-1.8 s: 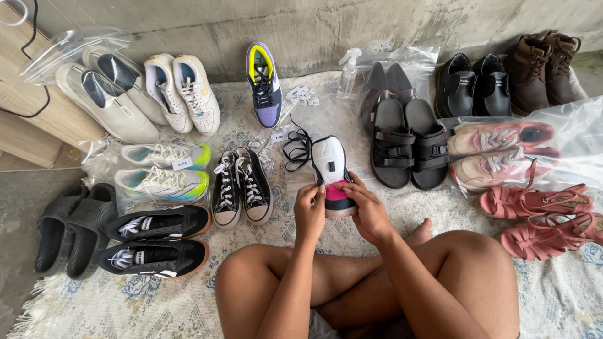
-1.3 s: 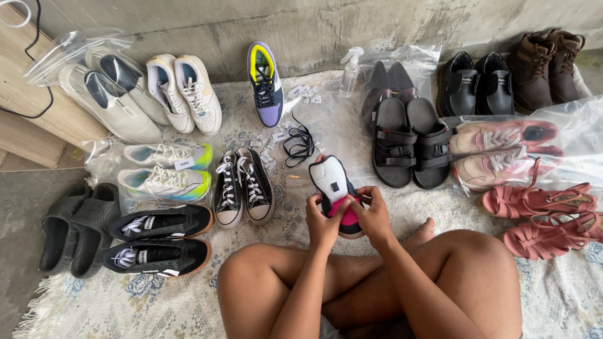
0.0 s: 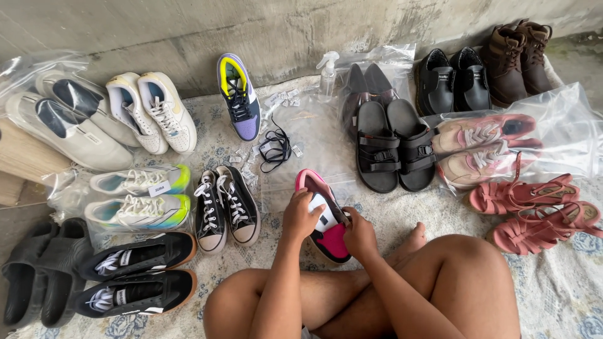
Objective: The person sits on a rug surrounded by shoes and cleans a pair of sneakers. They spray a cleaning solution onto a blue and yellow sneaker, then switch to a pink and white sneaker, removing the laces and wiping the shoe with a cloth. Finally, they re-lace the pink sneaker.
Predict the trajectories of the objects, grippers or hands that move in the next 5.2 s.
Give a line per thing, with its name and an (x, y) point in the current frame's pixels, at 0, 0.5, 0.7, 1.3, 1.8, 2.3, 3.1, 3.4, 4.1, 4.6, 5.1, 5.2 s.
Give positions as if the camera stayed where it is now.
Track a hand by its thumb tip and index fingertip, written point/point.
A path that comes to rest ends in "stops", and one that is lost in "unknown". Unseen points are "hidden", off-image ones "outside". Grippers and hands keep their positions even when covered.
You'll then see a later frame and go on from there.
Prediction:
left hand: (325, 207)/(313, 197) (320, 204)/(314, 203) (322, 200)/(316, 206) (317, 197)/(316, 197) (319, 198)/(316, 204) (329, 205)/(315, 196) (347, 225)/(336, 205) (346, 209)/(332, 188) (358, 238)/(340, 215) (351, 226)/(330, 211) (353, 234)/(325, 216) (347, 223)/(318, 197)
right hand: (351, 225)/(344, 210) (316, 231)/(323, 216) (334, 229)/(340, 210) (312, 218)/(316, 197) (309, 219)/(318, 198) (314, 230)/(313, 185) (330, 203)/(332, 207) (335, 202)/(330, 205) (335, 199)/(333, 210) (342, 194)/(334, 207) (337, 196)/(334, 211) (333, 197)/(334, 212)

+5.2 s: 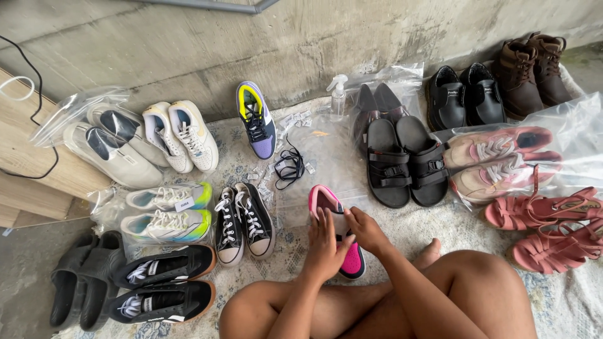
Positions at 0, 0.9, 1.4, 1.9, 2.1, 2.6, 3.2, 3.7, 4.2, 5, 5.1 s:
left hand: (355, 235)/(328, 210) (337, 222)/(324, 217) (333, 219)/(324, 215) (338, 234)/(325, 222) (332, 232)/(324, 221) (332, 220)/(327, 216) (340, 209)/(334, 212) (341, 208)/(337, 212) (346, 220)/(333, 209) (341, 216)/(335, 217) (340, 215)/(337, 211)
right hand: (344, 210)/(346, 225) (349, 227)/(341, 210) (347, 228)/(345, 211) (345, 227)/(344, 218) (344, 225)/(337, 205) (341, 223)/(339, 212) (329, 249)/(346, 214) (324, 249)/(347, 215) (330, 254)/(348, 218) stops

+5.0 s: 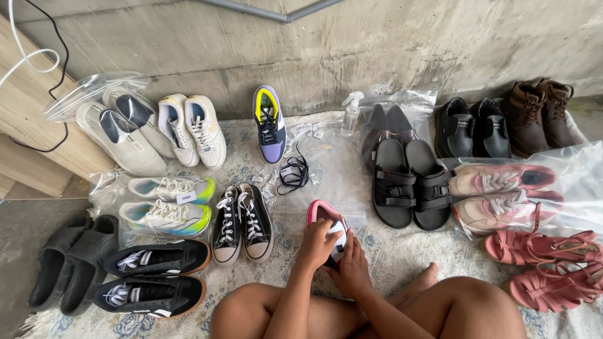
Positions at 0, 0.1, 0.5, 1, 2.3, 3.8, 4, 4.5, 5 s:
left hand: (342, 230)/(335, 230) (342, 229)/(339, 224) (338, 231)/(327, 216) (335, 229)/(326, 226) (334, 226)/(330, 216) (335, 229)/(312, 227) (347, 234)/(316, 223) (352, 263)/(346, 242) (339, 244)/(330, 228)
right hand: (323, 266)/(350, 231) (326, 267)/(350, 231) (324, 266)/(350, 232) (322, 266)/(348, 233) (324, 263)/(348, 234) (326, 260)/(350, 231) (332, 255)/(352, 227) (336, 283)/(341, 252) (362, 239)/(345, 227)

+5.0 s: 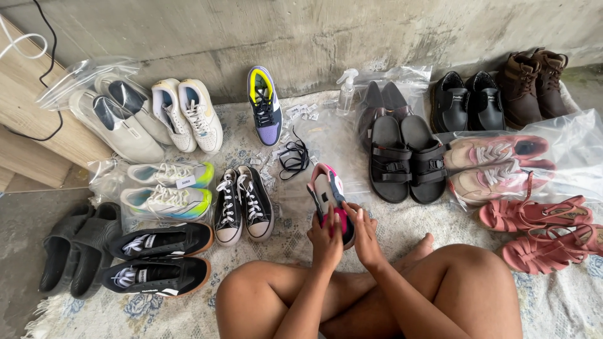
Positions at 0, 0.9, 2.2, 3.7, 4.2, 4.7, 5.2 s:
pink and white sneaker: (332, 205) (325, 204) (319, 200) (325, 199) (329, 199) (316, 194) (332, 205)
left hand: (338, 217)/(328, 203) (341, 205)/(326, 187) (330, 191)/(336, 180) (315, 180)/(315, 170) (320, 180)/(317, 170) (309, 183)/(303, 171) (330, 188)/(330, 180)
right hand: (360, 211)/(343, 201) (356, 219)/(345, 200) (368, 209)/(364, 191) (326, 235)/(322, 205) (324, 202)/(332, 173) (323, 230)/(332, 192) (329, 221)/(329, 179)

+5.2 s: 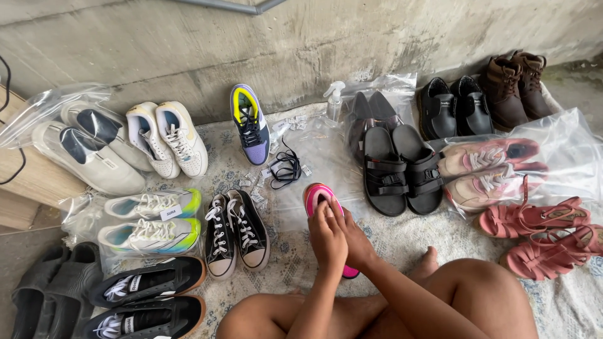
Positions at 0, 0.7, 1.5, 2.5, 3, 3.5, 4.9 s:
pink and white sneaker: (332, 229) (341, 227) (346, 222) (339, 244) (341, 230) (339, 245) (341, 247)
left hand: (328, 213)/(327, 203) (334, 212)/(332, 203) (389, 254)/(352, 224) (377, 222)/(332, 191) (354, 248)/(344, 227) (344, 247)/(339, 228) (361, 223)/(333, 210)
right hand: (330, 246)/(326, 202) (337, 224)/(331, 200) (360, 205)/(346, 195) (343, 213)/(332, 197) (352, 208)/(342, 193) (339, 224)/(334, 210) (359, 217)/(346, 213)

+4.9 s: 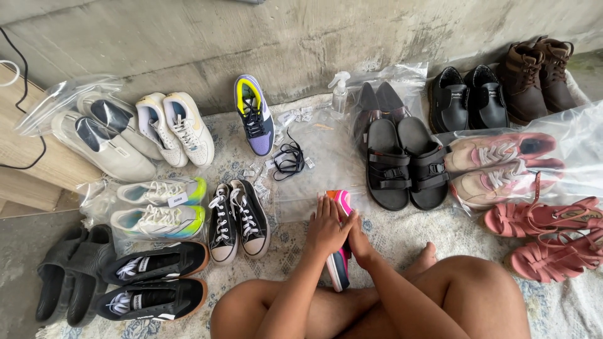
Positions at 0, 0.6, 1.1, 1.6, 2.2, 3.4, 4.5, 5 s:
pink and white sneaker: (337, 237) (335, 235) (339, 220) (335, 221) (336, 214) stops
left hand: (357, 214)/(332, 201) (340, 231)/(323, 217) (354, 232)/(338, 205) (352, 229)/(334, 213) (336, 202)/(332, 203) (347, 199)/(341, 200) (328, 180)/(328, 178) (294, 171)/(300, 162)
right hand: (355, 208)/(345, 204) (349, 225)/(348, 205) (350, 221)/(343, 199) (339, 227)/(336, 206) (328, 243)/(345, 215) (329, 243)/(350, 218) (326, 242)/(348, 209) (317, 250)/(334, 211)

